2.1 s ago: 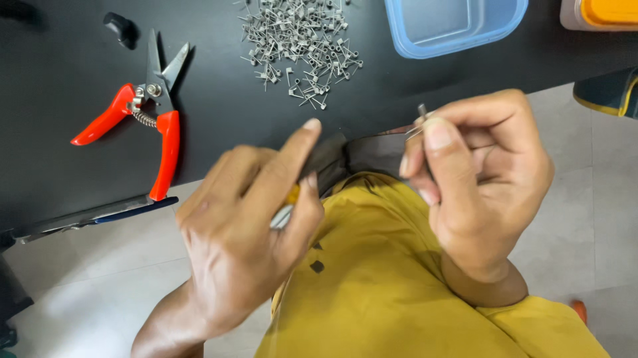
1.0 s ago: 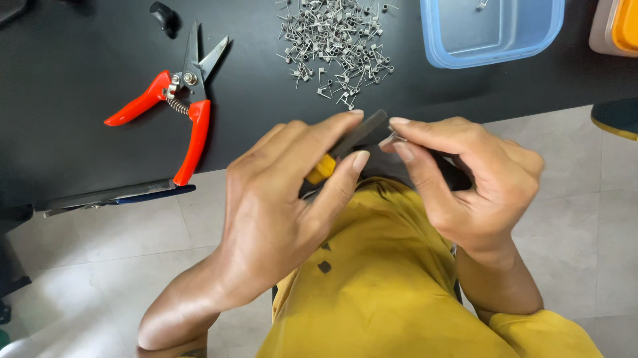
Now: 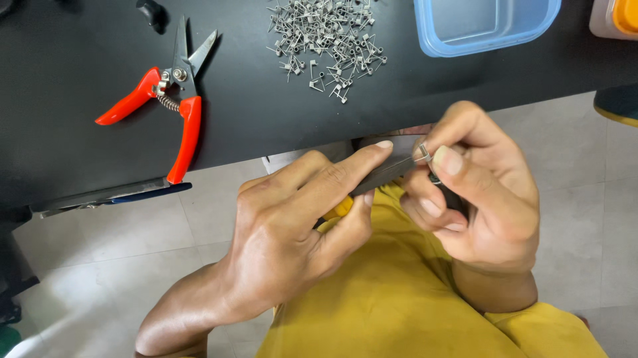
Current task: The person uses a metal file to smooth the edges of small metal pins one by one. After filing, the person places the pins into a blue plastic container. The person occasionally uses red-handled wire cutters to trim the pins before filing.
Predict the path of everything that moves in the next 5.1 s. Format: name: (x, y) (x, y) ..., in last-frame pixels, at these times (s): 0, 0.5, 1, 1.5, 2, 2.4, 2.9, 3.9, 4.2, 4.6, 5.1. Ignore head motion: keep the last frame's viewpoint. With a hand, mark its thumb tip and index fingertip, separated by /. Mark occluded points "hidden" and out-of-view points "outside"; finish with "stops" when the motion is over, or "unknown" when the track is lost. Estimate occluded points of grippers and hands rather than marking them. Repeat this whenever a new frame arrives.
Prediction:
yellow-handled flat pliers: (347, 199) (342, 197) (366, 199) (358, 192) (338, 181) (334, 112) (296, 140) (344, 175) (353, 193) (349, 200) (352, 195)
black-handled thin metal rod: (442, 187) (443, 178) (451, 190) (445, 159) (462, 149) (453, 115) (399, 164) (454, 162) (464, 176) (455, 192) (442, 181)
small coiled metal pin: (423, 154) (433, 145) (436, 159) (441, 145) (456, 140) hidden hidden hidden hidden hidden hidden
small coiled metal pin: hidden hidden hidden hidden hidden hidden (357, 119) (408, 125) (423, 138) (432, 160) (431, 146)
left hand: (361, 187)/(378, 146) (350, 181)/(371, 146) (362, 176)/(396, 144) (352, 169)/(386, 135) (342, 161)/(361, 127) (351, 99)/(331, 103) (342, 124)/(336, 131) (353, 165)/(371, 120) (362, 180)/(382, 135) (369, 189)/(392, 149) (348, 176)/(384, 147)
right hand: (442, 157)/(437, 158) (459, 156)/(451, 145) (454, 159)/(451, 159) (463, 139)/(462, 144) (480, 133)/(479, 143) (456, 103)/(452, 66) (393, 134)/(363, 106) (415, 126)/(428, 121) (434, 145)/(451, 133) (454, 161)/(448, 167) (456, 157)/(453, 149)

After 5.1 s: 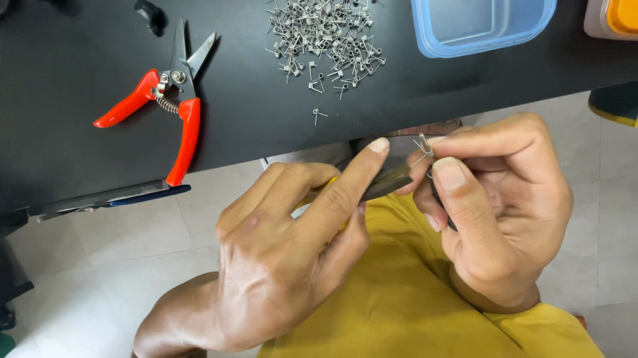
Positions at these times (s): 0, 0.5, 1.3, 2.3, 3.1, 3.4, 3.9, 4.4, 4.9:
yellow-handled flat pliers: (347, 199) (358, 208) (353, 193) (308, 129) (285, 147) (301, 159) (334, 185) (339, 204) (341, 195)
black-handled thin metal rod: (436, 184) (445, 197) (445, 182) (450, 122) (384, 165) (403, 175) (445, 170) (443, 175) (415, 165)
small coiled metal pin: (425, 149) (430, 167) (434, 150) hidden hidden hidden hidden hidden hidden
small coiled metal pin: (317, 113) (317, 113) (317, 113) hidden hidden (353, 159) (391, 140) (401, 150) (406, 147)
left hand: (342, 179)/(377, 151) (360, 187)/(392, 155) (334, 165)/(381, 137) (305, 124)/(309, 111) (325, 137)/(325, 136) (342, 160)/(346, 160) (339, 176)/(354, 133) (345, 192)/(361, 154) (359, 182)/(364, 141)
right hand: (449, 161)/(446, 152) (453, 164)/(444, 169) (451, 137)/(448, 148) (452, 109)/(452, 64) (363, 153)/(355, 148) (365, 167)/(364, 142) (399, 140)/(404, 129) (415, 158)/(422, 143) (423, 164)/(417, 149)

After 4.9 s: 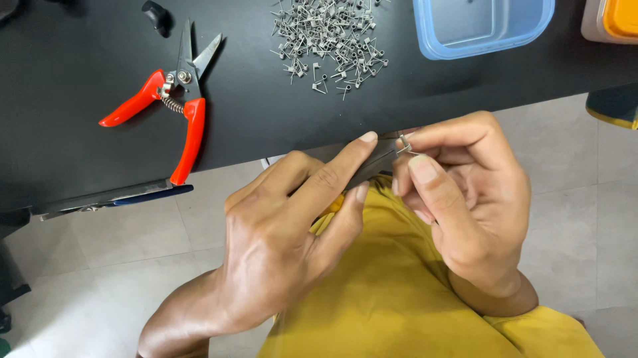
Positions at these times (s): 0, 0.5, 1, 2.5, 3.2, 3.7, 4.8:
yellow-handled flat pliers: (341, 194) (356, 194) (350, 203) (151, 179) (279, 196) (376, 208) hidden
red-handled cutters: (181, 87) (181, 87) (181, 87) (185, 134) (406, 213) (435, 201) (394, 188)
black-handled thin metal rod: (414, 164) (433, 187) (451, 197) (461, 151) (453, 183) (476, 181) (484, 153)
small coiled metal pin: (405, 146) (423, 155) (437, 170) (480, 115) (496, 146) hidden (543, 105)
left hand: (359, 181)/(364, 140) (349, 174)/(385, 142) (339, 180)/(387, 155) (201, 178)/(168, 120) (413, 259)/(399, 183) (448, 242)/(424, 171) (404, 230)/(383, 159)
right hand: (421, 163)/(415, 148) (446, 161)/(441, 157) (452, 159)/(433, 177) (497, 121)/(482, 132) (500, 158)/(487, 167) (515, 161)/(495, 173) (542, 119)/(511, 127)

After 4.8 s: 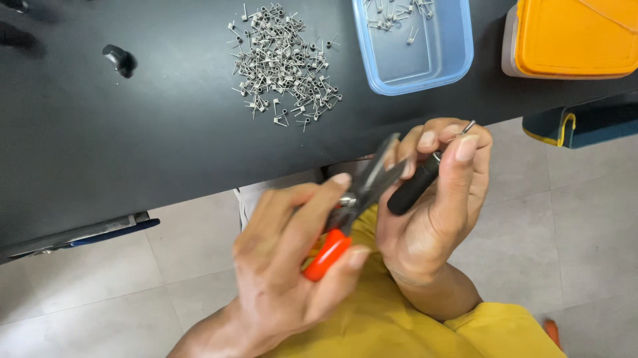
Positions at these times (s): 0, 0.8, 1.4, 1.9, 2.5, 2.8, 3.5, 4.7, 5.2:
yellow-handled flat pliers: hidden (361, 205) (172, 205) (227, 157) (232, 152) (216, 178) (256, 197) (295, 231) (291, 220)
red-handled cutters: (346, 211) (413, 193) (192, 158) (128, 130) stops
black-handled thin metal rod: (425, 174) (424, 160) (424, 152) (397, 174) (348, 173) (327, 186) (374, 168) (390, 216) (380, 204)
small coiled metal pin: (462, 134) (449, 89) (441, 61) hidden hidden hidden hidden hidden hidden
small coiled metal pin: hidden hidden hidden hidden hidden hidden (332, 147) (370, 192) (369, 173)
left hand: (360, 248)/(338, 183) (429, 232)/(406, 177) (229, 172)/(164, 144) (224, 157)/(236, 113) (244, 144)/(235, 133) (246, 151)/(243, 151) (280, 197)/(277, 174) (307, 214)/(326, 182) (289, 211)/(316, 180)
right hand: (466, 144)/(445, 150) (483, 154)/(436, 163) (433, 121)/(443, 75) (391, 143)/(377, 108) (340, 152)/(322, 128) (307, 161)/(280, 144) (340, 148)/(341, 143) (387, 193)/(381, 196) (392, 186)/(390, 174)

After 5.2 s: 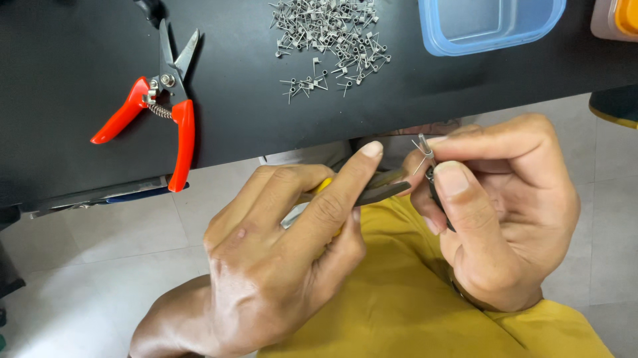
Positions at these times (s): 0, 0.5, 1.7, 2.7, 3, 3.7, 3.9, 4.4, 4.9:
yellow-handled flat pliers: (337, 197) (350, 207) (271, 141) (256, 102) (269, 102) (273, 144) (277, 151) (313, 173) (329, 192)
black-handled thin metal rod: (435, 186) (444, 196) (478, 125) (370, 143) (367, 147) (375, 159) (385, 163) (428, 157) (431, 169)
small coiled metal pin: (425, 151) (429, 167) (474, 89) hidden hidden hidden hidden hidden hidden
small coiled metal pin: hidden hidden hidden hidden hidden hidden (321, 148) (375, 126) (388, 132)
left hand: (334, 187)/(370, 155) (343, 184)/(385, 155) (286, 126)/(290, 94) (269, 86)/(262, 87) (278, 90)/(266, 89) (309, 135)/(312, 137) (317, 146)/(315, 144) (328, 165)/(336, 115) (334, 178)/(348, 132)
right hand: (452, 167)/(449, 154) (454, 168)/(445, 167) (500, 85)/(492, 97) (347, 127)/(335, 114) (367, 106)/(343, 118) (342, 150)/(337, 128) (346, 158)/(350, 151) (382, 127)/(399, 123) (403, 148)/(421, 131)

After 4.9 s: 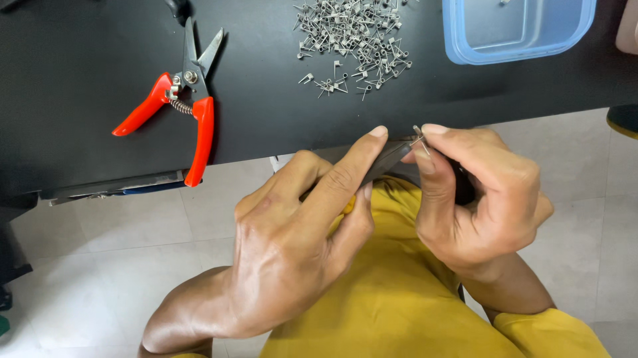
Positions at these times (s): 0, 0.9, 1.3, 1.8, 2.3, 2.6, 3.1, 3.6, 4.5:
yellow-handled flat pliers: (352, 194) (354, 204) (367, 196) (371, 205) (361, 196) (355, 201) (299, 96) (316, 145) (361, 197)
black-handled thin metal rod: (457, 176) (452, 198) (451, 193) (473, 196) (488, 194) (477, 181) (453, 125) (419, 161) (471, 179)
small coiled metal pin: (419, 138) (435, 157) (443, 160) (463, 169) (453, 155) (468, 167) outside stops
small coiled metal pin: hidden hidden hidden hidden hidden hidden hidden (374, 144) (434, 141)
left hand: (356, 180)/(375, 136) (363, 187)/(383, 151) (362, 180)/(403, 149) (363, 192)/(410, 164) (343, 177)/(399, 143) (347, 178)/(391, 150) (300, 86)/(303, 83) (365, 146)/(366, 147) (371, 184)/(390, 141)
right hand: (429, 154)/(447, 138) (455, 164)/(447, 159) (466, 168)/(461, 164) (476, 162)/(459, 179) (463, 158)/(474, 151) (486, 163)/(486, 166) (452, 114)/(445, 73) (379, 156)/(386, 121) (447, 152)/(455, 136)

